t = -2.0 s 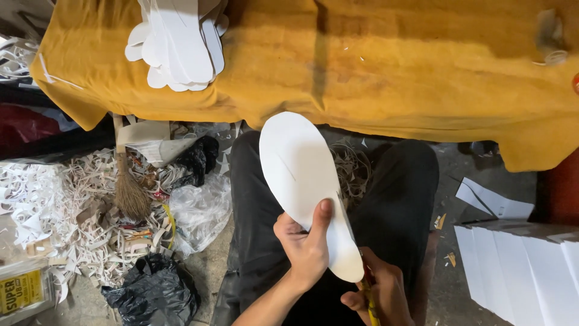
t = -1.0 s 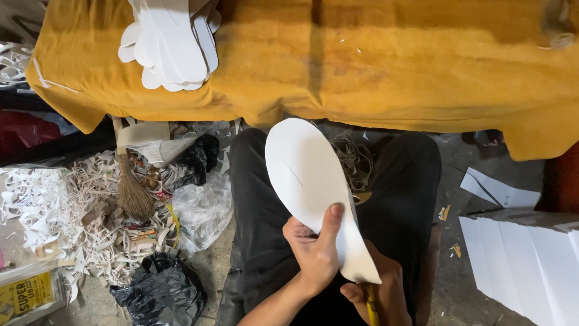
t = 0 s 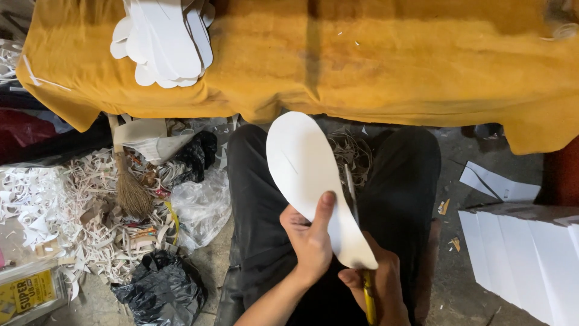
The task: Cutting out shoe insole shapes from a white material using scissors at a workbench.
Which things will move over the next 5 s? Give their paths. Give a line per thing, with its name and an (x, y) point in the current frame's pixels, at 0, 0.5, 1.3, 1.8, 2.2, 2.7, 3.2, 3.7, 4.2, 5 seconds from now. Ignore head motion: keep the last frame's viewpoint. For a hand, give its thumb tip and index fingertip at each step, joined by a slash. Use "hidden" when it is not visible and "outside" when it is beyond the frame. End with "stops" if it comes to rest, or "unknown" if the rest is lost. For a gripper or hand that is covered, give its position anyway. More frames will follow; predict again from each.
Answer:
white cut insole: (315, 187) (281, 158) (179, 77) (160, 7) (160, 22) stops
scissors with yellow and red handles: (362, 245) (355, 211) (351, 190) (340, 186) (348, 189) (358, 193) (372, 199) (422, 196) (394, 205) (378, 250)
white sheet with traced insole outline: hidden hidden hidden hidden hidden outside (361, 82) (315, 232) (337, 213) (322, 259)
left hand: (328, 194)/(314, 228) (291, 171)/(293, 143) (167, 72)/(145, 48) (169, 14)/outside outside outside (350, 113)/(362, 31) (263, 228)/(298, 204) (320, 283)/(325, 285) (333, 238)/(326, 235)
right hand: (345, 273)/(344, 239) (335, 216)/(342, 230) (340, 192)/(339, 192) (329, 187)/(327, 191) outside outside (364, 203)/(358, 186) (385, 205)/(390, 185) (353, 217)/(361, 199) (361, 265)/(355, 244)

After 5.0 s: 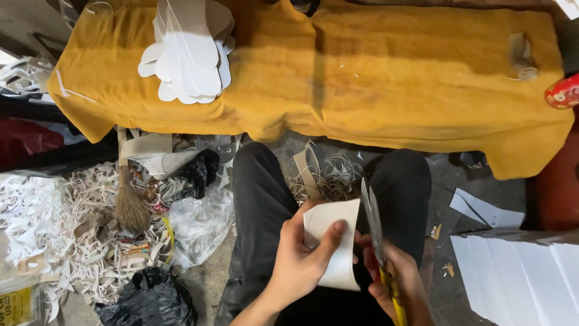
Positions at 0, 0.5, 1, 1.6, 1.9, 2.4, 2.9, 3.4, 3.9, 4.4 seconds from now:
scissors with yellow and red handles: (378, 249) (367, 262) (362, 257) (366, 259) (367, 260) (374, 259) (377, 254) (383, 244) (363, 237) (360, 241)
white sheet with traced insole outline: (332, 243) (330, 236) (328, 235) (326, 244) (328, 255) (324, 256) (320, 255) (319, 228) (298, 224) (285, 227)
left hand: (342, 222)/(335, 223) (337, 214)/(328, 229) (330, 209)/(325, 227) (334, 214)/(320, 235) (341, 222)/(338, 236) (346, 226)/(353, 237) (347, 229)/(357, 231) (286, 227)/(294, 230) (331, 249)/(334, 229) (342, 205)/(346, 234)
right hand: (362, 262)/(357, 244) (358, 294)/(354, 264) (349, 283)/(352, 257) (346, 286)/(354, 255) (351, 292)/(354, 249) (354, 294)/(362, 252) (353, 290)/(368, 245) (358, 276)/(374, 238) (345, 265)/(348, 238) (338, 272)/(349, 241)

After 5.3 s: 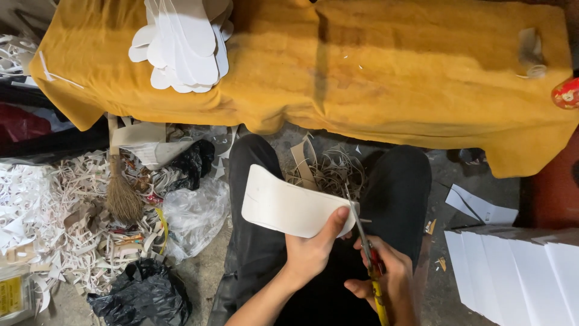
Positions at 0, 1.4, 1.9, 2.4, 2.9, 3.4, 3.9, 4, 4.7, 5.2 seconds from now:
white sheet with traced insole outline: (295, 206) (284, 156) (300, 169) (304, 167) (309, 168) (312, 160) (316, 171) (317, 172) (329, 175) (331, 175)
left hand: (345, 209)/(346, 228) (333, 201)/(331, 204) (322, 192)/(319, 214) (331, 199)/(326, 221) (341, 206)/(339, 221) (331, 182)/(316, 214) (336, 190)/(318, 223) (337, 190)/(318, 223) (346, 198)/(329, 228) (350, 199)/(337, 226)
right hand: (343, 278)/(357, 251) (350, 287)/(356, 248) (345, 282)/(359, 256) (343, 281)/(355, 264) (344, 279)/(354, 261) (342, 280)/(350, 259) (346, 275)/(351, 256) (342, 275)/(350, 254) (349, 269)/(356, 248) (352, 269)/(356, 246)

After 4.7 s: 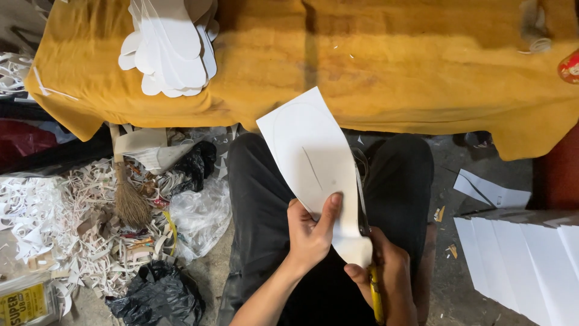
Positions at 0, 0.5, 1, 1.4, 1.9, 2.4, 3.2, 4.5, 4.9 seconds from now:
scissors with yellow and red handles: (367, 235) (368, 236) (380, 231) (406, 217) (382, 237) (376, 238) (373, 243) stops
white sheet with traced insole outline: (317, 172) (319, 172) (332, 179) (342, 197) (330, 212) (329, 224) (325, 211) (324, 219) (328, 223)
left hand: (335, 194)/(320, 226) (338, 196)/(328, 223) (346, 204)/(349, 218) (347, 226)/(354, 212) (333, 204)/(328, 216) (331, 211)/(328, 212) (324, 204)/(320, 215) (330, 202)/(310, 232) (335, 210)/(325, 231)
right hand: (344, 265)/(354, 242) (347, 265)/(354, 241) (360, 258)/(363, 239) (385, 226)/(379, 220) (365, 247)/(359, 237) (367, 265)/(357, 239) (367, 277)/(356, 243) (359, 276)/(362, 250) (361, 274)/(361, 247)

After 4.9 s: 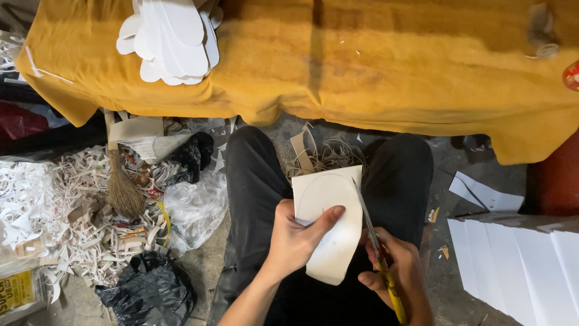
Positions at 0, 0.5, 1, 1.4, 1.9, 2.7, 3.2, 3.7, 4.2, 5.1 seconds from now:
scissors with yellow and red handles: (375, 244) (376, 245) (377, 247) (380, 247) (380, 244) (373, 239) (363, 235) (361, 244) (358, 248) (364, 247)
white sheet with traced insole outline: (332, 222) (335, 230) (332, 230) (325, 242) (315, 247) (301, 229) (301, 231) (277, 231) (283, 222) (268, 199)
left hand: (340, 209)/(328, 230) (344, 211)/(325, 235) (341, 205)/(312, 231) (349, 214)/(308, 236) (348, 218)/(298, 226) (263, 199)/(293, 213) (331, 263)/(336, 278) (331, 209)/(337, 248) (329, 211)/(343, 243) (331, 208)/(334, 238)
right hand: (362, 274)/(361, 246) (362, 279)/(366, 250) (362, 282)/(365, 251) (363, 281)/(370, 251) (363, 283)/(371, 248) (359, 273)/(360, 243) (356, 239)/(356, 248) (343, 279)/(348, 252) (338, 278)/(346, 252) (352, 285)/(352, 249)

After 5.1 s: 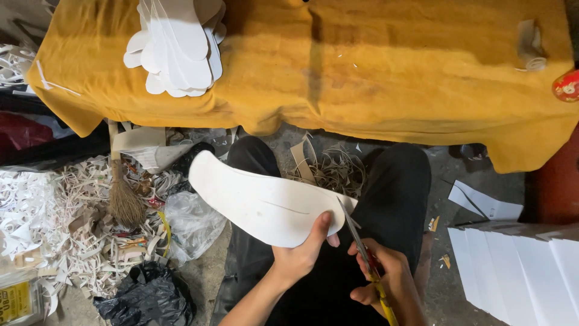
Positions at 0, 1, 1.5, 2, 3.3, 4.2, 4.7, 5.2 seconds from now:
white sheet with traced insole outline: (270, 206) (289, 182) (286, 178) (297, 178) (324, 200) (314, 194) (317, 197) (324, 207)
left hand: (331, 214)/(334, 244) (337, 219)/(329, 213) (335, 214)/(329, 203) (338, 220)/(333, 199) (325, 227)/(302, 186) (322, 228)/(314, 193) (328, 227)/(318, 189) (329, 232)/(318, 190)
right hand: (353, 292)/(352, 256) (360, 293)/(359, 259) (361, 290)/(360, 258) (361, 287)/(360, 256) (357, 270)/(361, 252) (363, 294)/(351, 272) (357, 295)/(355, 274) (362, 291)/(351, 269)

